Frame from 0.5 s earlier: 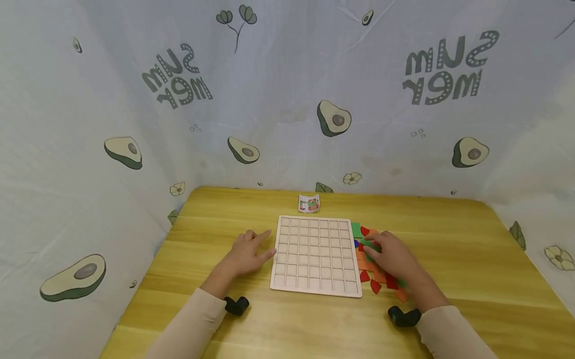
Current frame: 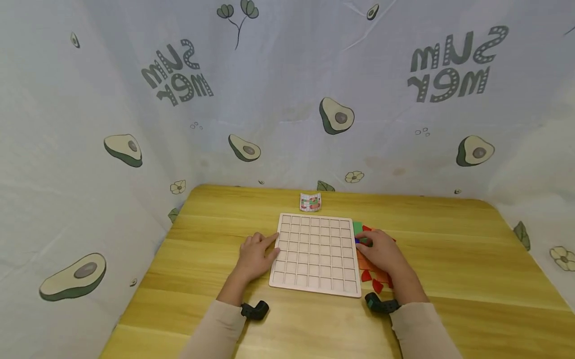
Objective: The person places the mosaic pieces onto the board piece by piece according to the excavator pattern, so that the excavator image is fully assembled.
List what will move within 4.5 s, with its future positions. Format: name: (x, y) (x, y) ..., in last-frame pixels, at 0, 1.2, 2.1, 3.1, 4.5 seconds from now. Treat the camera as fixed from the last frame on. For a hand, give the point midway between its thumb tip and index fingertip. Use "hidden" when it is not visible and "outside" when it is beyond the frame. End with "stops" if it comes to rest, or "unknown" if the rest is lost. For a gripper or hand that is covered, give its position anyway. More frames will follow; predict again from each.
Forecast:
orange square tile: (377, 245) (377, 245) (377, 245) (378, 241) (349, 252)
right hand: (368, 244) (365, 239) (395, 243) (394, 244) (362, 256)

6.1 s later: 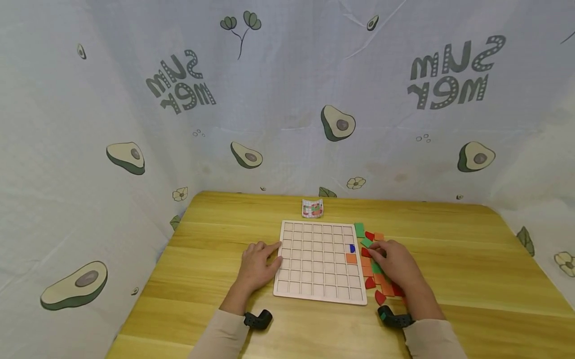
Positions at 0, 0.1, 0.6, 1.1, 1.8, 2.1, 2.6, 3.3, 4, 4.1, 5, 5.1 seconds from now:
red quarter-circle tile: (365, 252) (365, 252) (368, 251) (353, 265) (352, 269) stops
right hand: (380, 255) (378, 255) (380, 255) (364, 273) (369, 268) (402, 255) (408, 263) (403, 263) (399, 264) (400, 265) (402, 261) (396, 262)

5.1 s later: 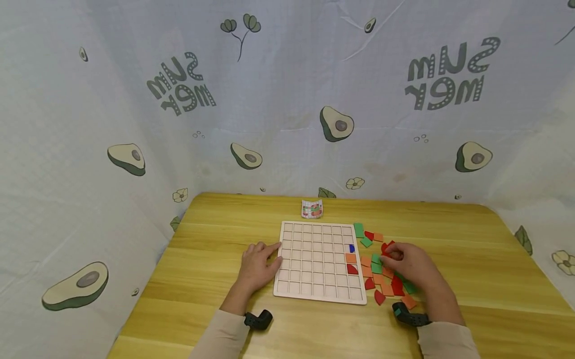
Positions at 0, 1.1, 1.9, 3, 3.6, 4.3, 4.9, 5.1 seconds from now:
red quarter-circle tile: (387, 253) (352, 280) stops
orange square tile: (366, 261) (366, 261) (366, 261) (366, 261) (368, 259) (343, 278) stops
right hand: (395, 261) (370, 281) (371, 279) (381, 265) (381, 265) (357, 283) (356, 283) (366, 274)

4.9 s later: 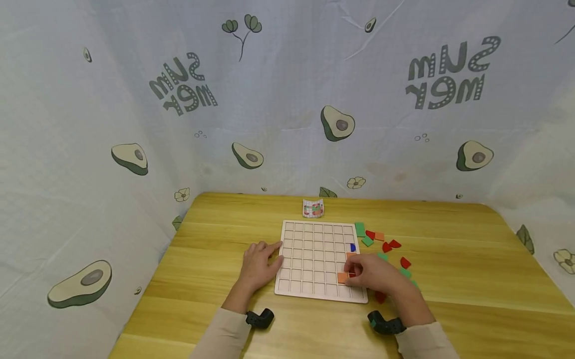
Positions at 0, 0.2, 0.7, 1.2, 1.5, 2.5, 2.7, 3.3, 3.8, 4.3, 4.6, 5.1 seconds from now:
orange square tile: hidden hidden (369, 271) (367, 264) (369, 264) (345, 266) stops
right hand: (357, 281) (367, 273) (383, 275) (379, 269) (380, 269) (356, 271) (354, 271) (353, 271) (382, 261) (399, 261) stops

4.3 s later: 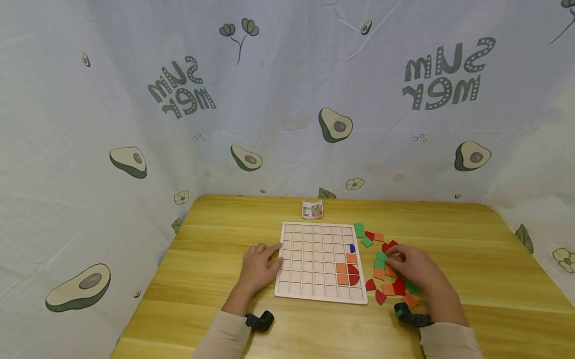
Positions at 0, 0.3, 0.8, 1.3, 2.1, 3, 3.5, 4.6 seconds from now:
green square tile: (381, 256) (380, 256) (378, 255) (359, 255) (342, 258) stops
right hand: (398, 261) (396, 260) (394, 261) (374, 261) (356, 263) (354, 261) (365, 256) (382, 245)

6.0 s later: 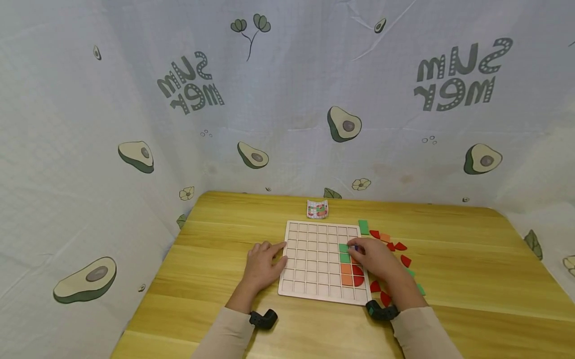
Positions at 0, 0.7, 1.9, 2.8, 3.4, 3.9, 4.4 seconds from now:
red quarter-circle tile: (375, 286) (375, 286) (376, 269) (344, 246) (343, 237) stops
right hand: (359, 251) (380, 282) (386, 276) (353, 252) (351, 242) (358, 244) (359, 245)

